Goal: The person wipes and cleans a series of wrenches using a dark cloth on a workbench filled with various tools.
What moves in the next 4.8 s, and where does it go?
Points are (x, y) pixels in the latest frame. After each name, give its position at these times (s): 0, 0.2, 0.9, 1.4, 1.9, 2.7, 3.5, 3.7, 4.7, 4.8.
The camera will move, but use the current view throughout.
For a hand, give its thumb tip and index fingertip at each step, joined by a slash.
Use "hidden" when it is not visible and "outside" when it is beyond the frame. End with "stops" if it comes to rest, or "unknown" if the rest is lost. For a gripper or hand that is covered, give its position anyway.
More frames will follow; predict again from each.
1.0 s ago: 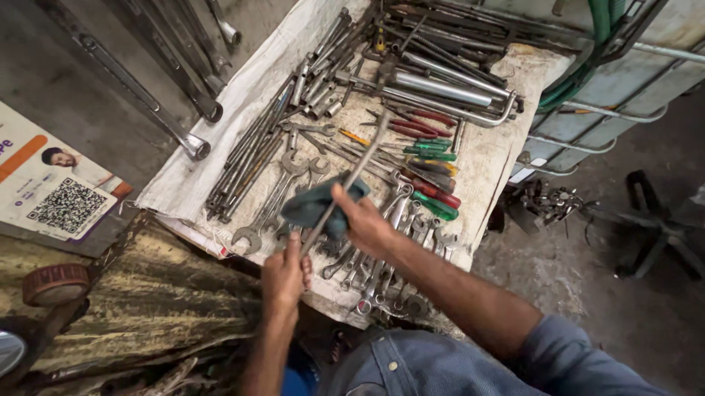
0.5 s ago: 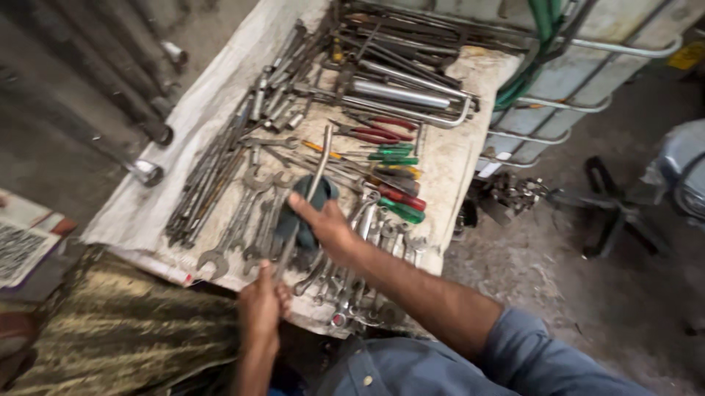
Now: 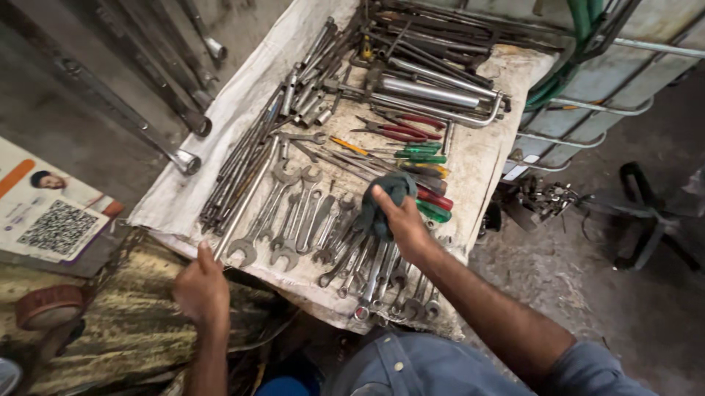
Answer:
dark teal cloth: (384, 205) (378, 213) (348, 225) (351, 217) (313, 201) (340, 194) (339, 228) (337, 246) (368, 257) (365, 230)
long steel bar with bent tip: (249, 198) (253, 201) (264, 189) stops
straight steel rod: hidden hidden hidden hidden hidden (354, 170) (350, 197) (309, 239) (308, 236) (315, 243)
left hand: (205, 245)/(216, 264) (207, 237)/(213, 258) (225, 217)/(208, 210) (218, 212)/(214, 218) (282, 215)/(292, 218) (332, 236)/(338, 237) (338, 257)/(347, 266) (298, 225)/(306, 228) (314, 232)/(324, 231) (320, 239)/(327, 242)
right hand: (378, 190)/(371, 200) (366, 202)/(363, 217) (332, 250)/(340, 239) (348, 250)/(366, 231) (331, 177)/(316, 179) (344, 173)/(338, 173) (340, 212)/(338, 209) (327, 246)/(326, 236) (354, 253)/(351, 248) (365, 213)/(361, 212)

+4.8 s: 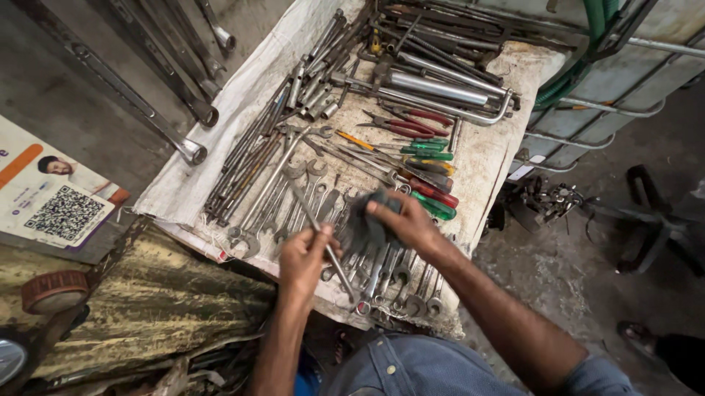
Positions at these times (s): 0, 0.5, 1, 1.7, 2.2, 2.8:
dark teal cloth: (371, 223) (396, 220) (381, 249) (376, 250) (320, 216) (337, 222)
straight steel rod: (321, 234) (258, 215) (252, 187) (252, 187) hidden hidden
straight steel rod: hidden hidden hidden (233, 176) (337, 171) (336, 180)
left hand: (325, 230)/(333, 234) (271, 221)/(266, 214) (223, 188)/(219, 183) (223, 208)/(222, 209) (305, 216)/(314, 218) (315, 233)/(320, 230)
right hand: (371, 205)/(367, 205) (403, 192)/(396, 195) (391, 223)/(387, 228) (387, 217)/(378, 232) (330, 199)/(320, 203) (338, 227)/(330, 201)

